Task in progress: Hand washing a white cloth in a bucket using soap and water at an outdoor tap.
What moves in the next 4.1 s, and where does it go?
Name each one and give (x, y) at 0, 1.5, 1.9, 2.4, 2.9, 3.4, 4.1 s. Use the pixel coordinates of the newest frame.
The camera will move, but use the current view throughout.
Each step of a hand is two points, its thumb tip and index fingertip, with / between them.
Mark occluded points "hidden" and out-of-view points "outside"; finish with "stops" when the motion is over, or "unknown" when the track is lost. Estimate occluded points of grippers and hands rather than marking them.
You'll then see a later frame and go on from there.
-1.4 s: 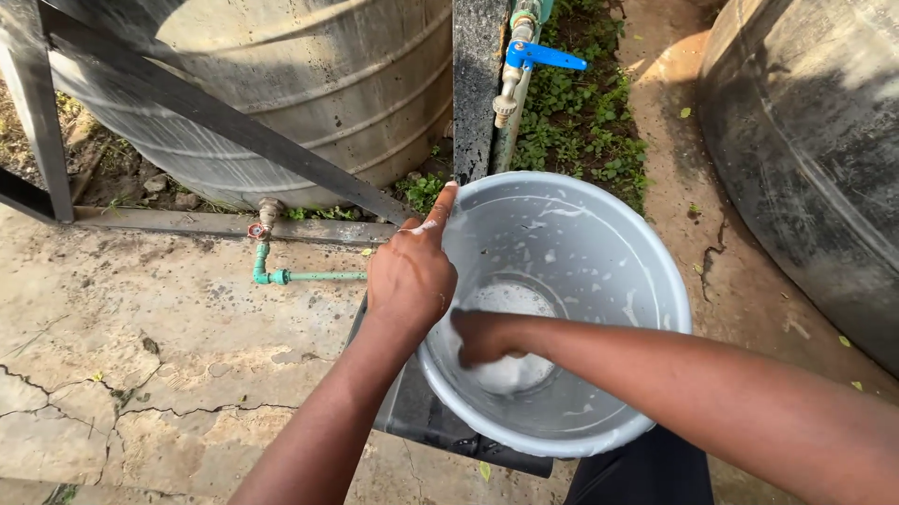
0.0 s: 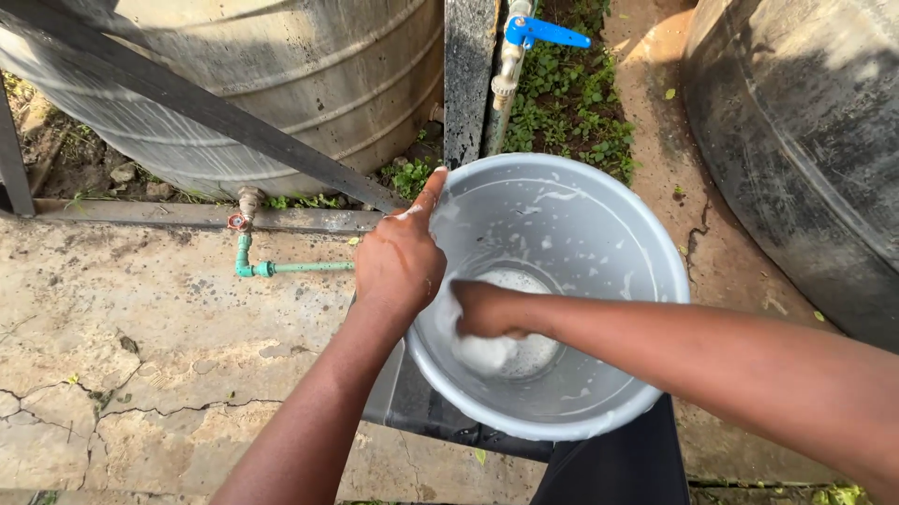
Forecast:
white soapy cloth: (479, 346) (456, 305) (462, 319) (474, 327) (471, 326) (482, 332) (486, 339)
right hand: (473, 346)/(453, 313) (450, 277)/(465, 249) (438, 295)/(439, 270) (445, 299)/(458, 276) (449, 309)/(444, 283) (457, 315)/(456, 288) (463, 321)/(463, 294)

